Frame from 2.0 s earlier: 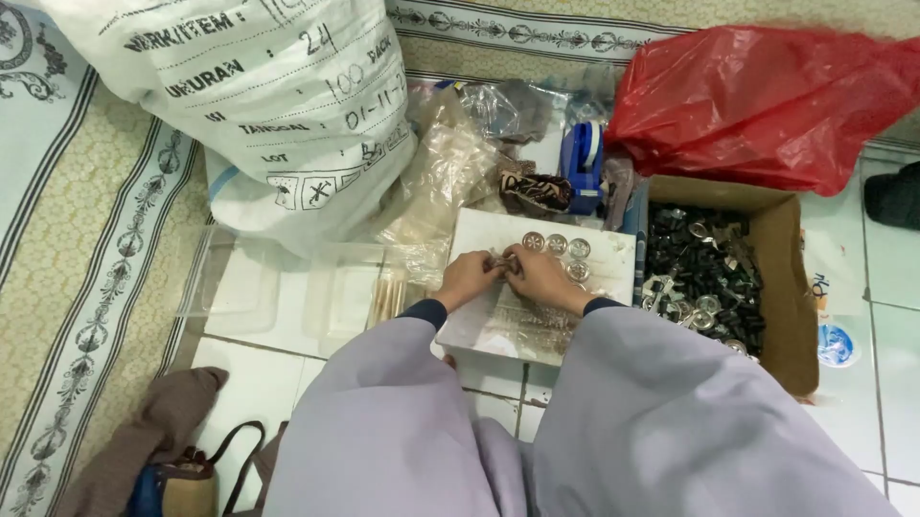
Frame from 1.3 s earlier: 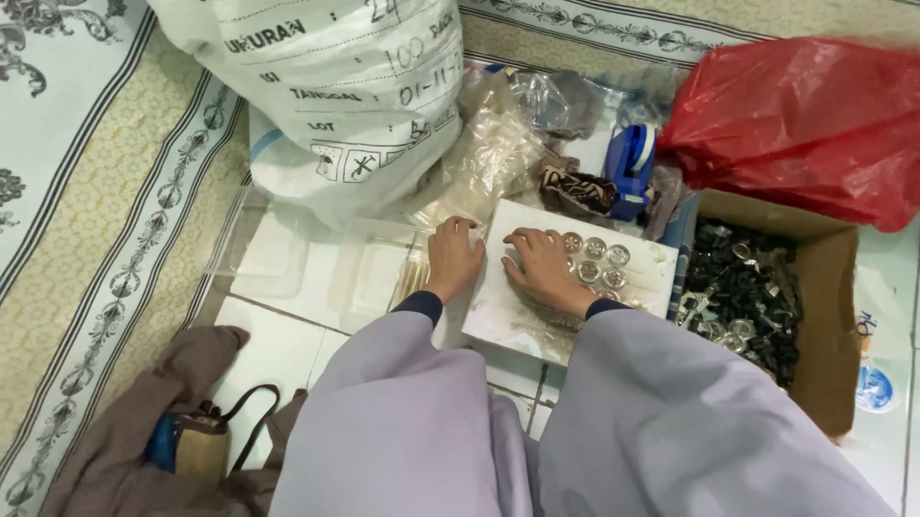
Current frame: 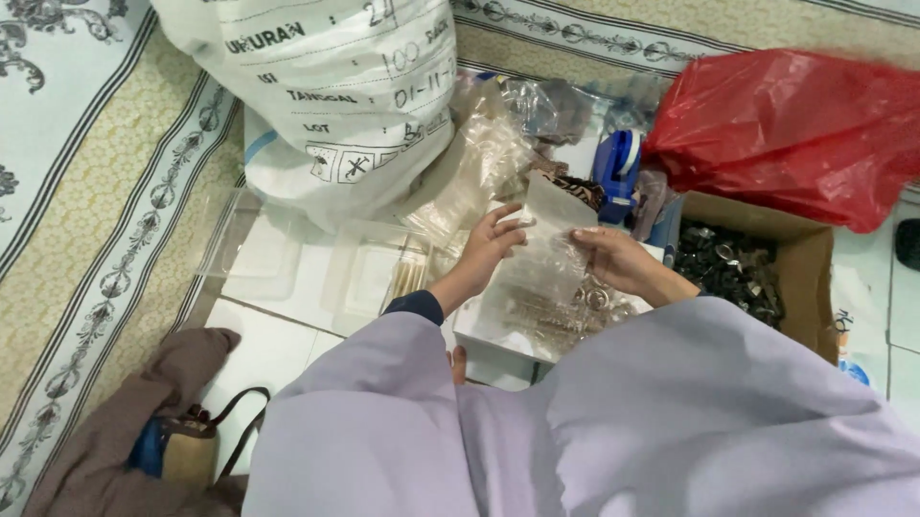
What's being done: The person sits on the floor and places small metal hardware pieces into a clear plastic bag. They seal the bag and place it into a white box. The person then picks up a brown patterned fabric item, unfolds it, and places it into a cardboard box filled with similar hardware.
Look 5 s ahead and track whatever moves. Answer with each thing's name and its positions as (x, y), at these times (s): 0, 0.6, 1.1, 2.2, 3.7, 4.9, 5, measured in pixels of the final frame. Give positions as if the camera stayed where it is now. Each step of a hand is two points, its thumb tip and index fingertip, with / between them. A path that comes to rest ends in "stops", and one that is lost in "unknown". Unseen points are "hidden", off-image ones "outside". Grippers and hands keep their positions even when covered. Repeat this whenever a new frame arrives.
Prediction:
clear plastic bag: (540, 258) (568, 272) (548, 261) (541, 257) (513, 266) (541, 277) (541, 277)
round silver metal piece: hidden hidden hidden hidden (528, 270) (555, 266) (555, 266)
left hand: (523, 234)/(517, 205) (580, 257)/(568, 258) (551, 239)/(540, 263) (554, 233)/(544, 234) (508, 252)/(503, 247) (550, 266)/(543, 265) (550, 268)/(545, 267)
right hand: (575, 231)/(568, 233) (600, 289)/(590, 256) (566, 276)/(574, 227) (564, 233)/(544, 252) (527, 276)/(527, 261) (558, 272)/(566, 262) (559, 274)/(565, 265)

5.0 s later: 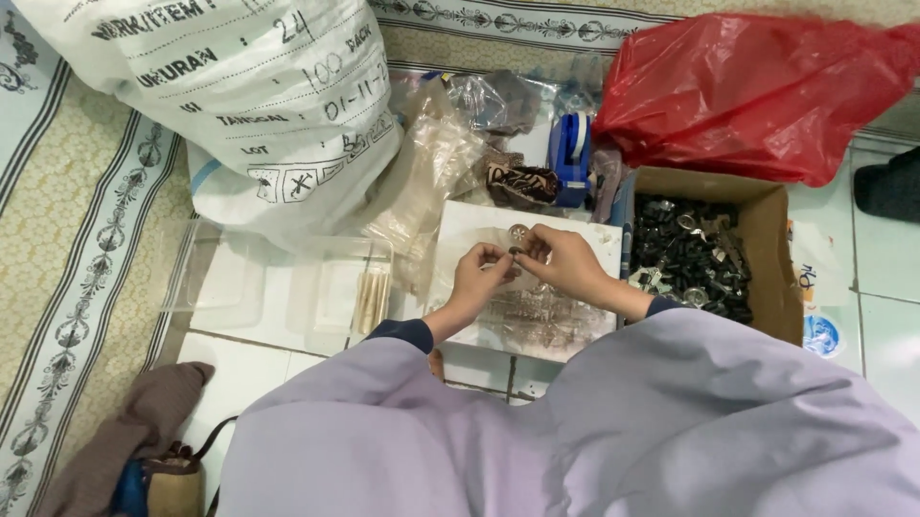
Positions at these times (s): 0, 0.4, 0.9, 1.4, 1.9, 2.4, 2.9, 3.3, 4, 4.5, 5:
clear plastic bag: (503, 266) (497, 265) (476, 252) (478, 228) (497, 262) (493, 257) (482, 250) (508, 255) (510, 258) (507, 255) (457, 243)
round silver metal piece: hidden (511, 257) (511, 257) (511, 257) (511, 257) (511, 257) (511, 257) (513, 252) (517, 240) (513, 226) hidden
round silver metal piece: hidden hidden hidden hidden (526, 226) (511, 247) hidden hidden hidden hidden hidden
left hand: (511, 255)/(507, 255) (497, 252)/(491, 253) (463, 244)/(458, 238) (479, 221)/(476, 212) (505, 238)/(499, 236) (504, 240)/(499, 240) (481, 241)/(472, 244) (508, 246)/(501, 245) (521, 244)/(512, 241) (514, 241)/(507, 239) (440, 200)/(423, 195)
right hand: (519, 261)/(524, 251) (515, 250)/(521, 238) (518, 291)/(504, 272) (520, 291)/(508, 268) (526, 233)/(537, 236) (512, 255)/(522, 242) (524, 269)/(515, 247) (516, 263)/(518, 248) (518, 243)/(528, 241) (515, 233)/(525, 226) (530, 202)/(530, 201)

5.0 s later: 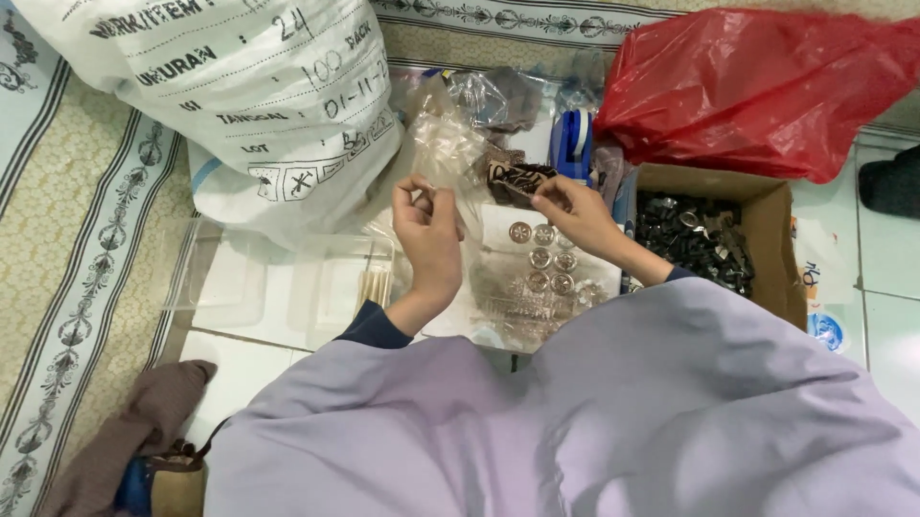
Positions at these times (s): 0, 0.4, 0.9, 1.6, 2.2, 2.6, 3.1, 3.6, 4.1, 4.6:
clear plastic bag: (463, 237) (501, 215) (515, 241) (514, 238) (489, 245) (514, 244) (507, 240) (484, 248) (523, 253) (524, 257)
round silver metal piece: (540, 258) (540, 255) (540, 239) (522, 219) hidden hidden hidden hidden hidden hidden
round silver metal piece: (536, 281) (536, 281) (536, 281) (536, 281) (537, 279) (539, 260) (519, 223) hidden hidden hidden
left hand: (446, 193)/(429, 188) (505, 212)/(492, 199) (514, 227)/(506, 224) (511, 227)/(506, 225) (478, 207)/(468, 205) (505, 228)/(499, 225) (503, 227)/(499, 223) (467, 213)/(459, 219) (510, 236)/(506, 234) (515, 244)/(510, 239)
right hand: (535, 196)/(534, 196) (546, 268)/(534, 248) (541, 254)/(546, 249) (517, 222)/(528, 216) (536, 287)/(534, 269) (536, 275)/(539, 268) (519, 235)/(531, 234) (546, 205)/(547, 205) (566, 287)/(558, 253) (575, 279)/(571, 257)

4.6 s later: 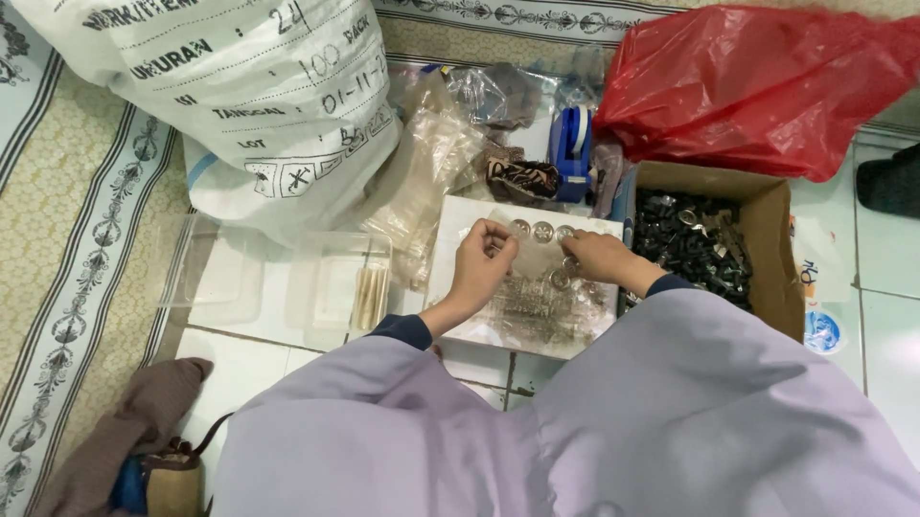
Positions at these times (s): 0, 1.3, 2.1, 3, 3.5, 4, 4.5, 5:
clear plastic bag: (523, 254) (500, 235) (520, 250) (496, 232) (508, 239) (514, 241) (516, 241) (490, 237)
round silver metal piece: (520, 228) (520, 228) (520, 228) (520, 228) (531, 215) (543, 201) (554, 186) hidden
round silver metal piece: (561, 281) (558, 278) (557, 261) hidden hidden hidden hidden hidden
left hand: (514, 241)/(509, 236) (480, 221)/(467, 220) (505, 226)/(501, 225) (472, 210)/(467, 214) (490, 218)/(484, 217) (499, 222)/(494, 219) (495, 221)/(491, 218) (463, 208)/(455, 210)
right hand: (574, 277)/(569, 254) (556, 289)/(554, 264) (550, 276)/(557, 267) (540, 182)/(544, 186) (516, 239)/(524, 227) (517, 237)/(526, 223) (541, 188)/(549, 198) (534, 168)/(534, 184)

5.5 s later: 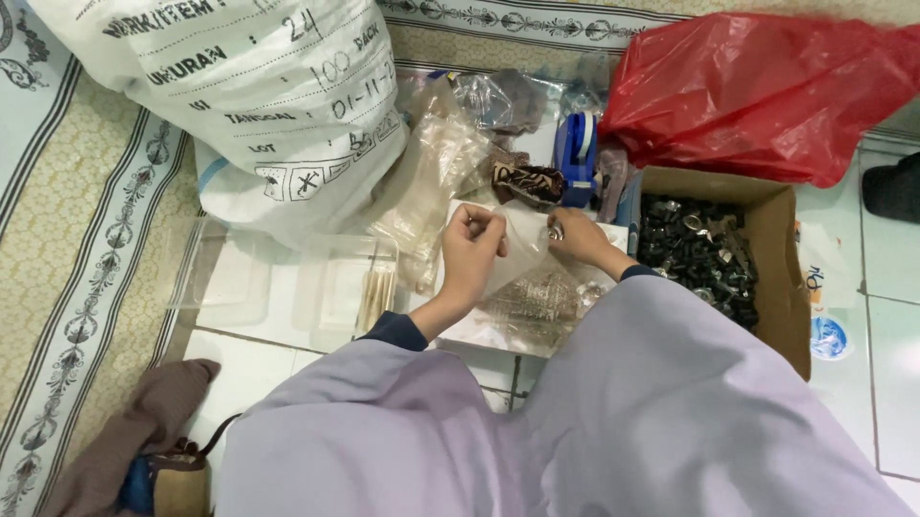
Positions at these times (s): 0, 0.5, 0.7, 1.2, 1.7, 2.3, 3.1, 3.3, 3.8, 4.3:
clear plastic bag: (515, 251) (528, 255) (530, 254) (532, 255) (525, 250) (531, 251) (519, 241) (528, 225) (553, 182) (546, 194)
round silver metal piece: (555, 231) (553, 235) (544, 209) hidden hidden hidden hidden hidden hidden hidden
left hand: (500, 220)/(494, 218) (511, 237)/(506, 235) (510, 237)/(505, 235) (503, 233)/(498, 232) (502, 228)/(493, 229) (505, 237)/(500, 236) (488, 214)/(484, 218) (513, 216)/(504, 218) (502, 216)/(479, 197) (517, 259)/(516, 248)
right hand: (546, 244)/(550, 222) (540, 251)/(543, 245) (536, 208)/(548, 214) (520, 212)/(520, 205) (573, 241)/(575, 225) (567, 247)/(575, 234) (545, 195)/(536, 181) (535, 278)/(526, 217) (548, 230)/(536, 233) (526, 243)/(523, 229)

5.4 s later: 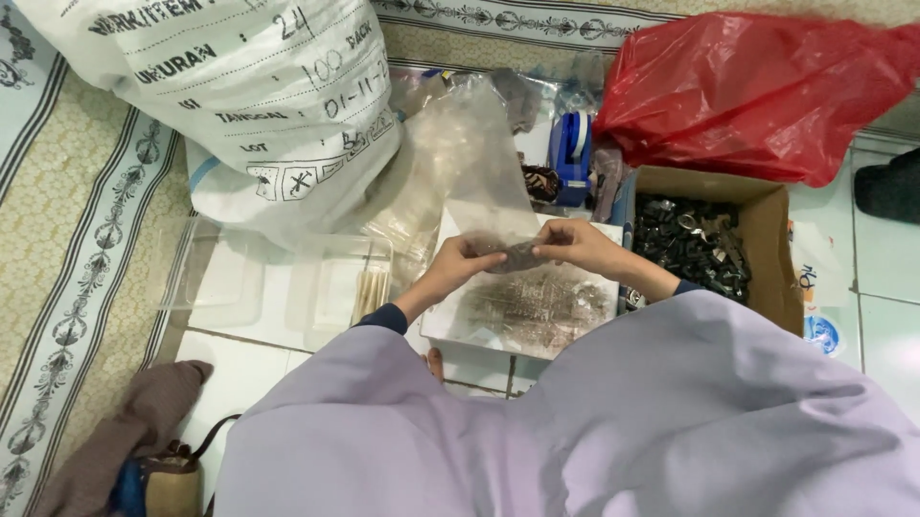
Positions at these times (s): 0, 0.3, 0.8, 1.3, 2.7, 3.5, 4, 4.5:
clear plastic bag: (482, 184) (527, 209) (536, 253) (522, 261) (515, 274) stops
left hand: (509, 259)/(505, 242) (514, 279)/(511, 277) (522, 296)/(519, 295) (502, 275)/(503, 268) (498, 254)/(485, 220) (493, 250)/(495, 237) (483, 252)/(496, 251) (489, 253)/(491, 241)
right hand: (531, 251)/(534, 250) (531, 263)/(526, 253) (541, 272)/(529, 278) (540, 254)/(536, 251) (553, 244)/(543, 243) (552, 240)/(551, 228) (556, 241)/(549, 242) (553, 247)/(547, 237)

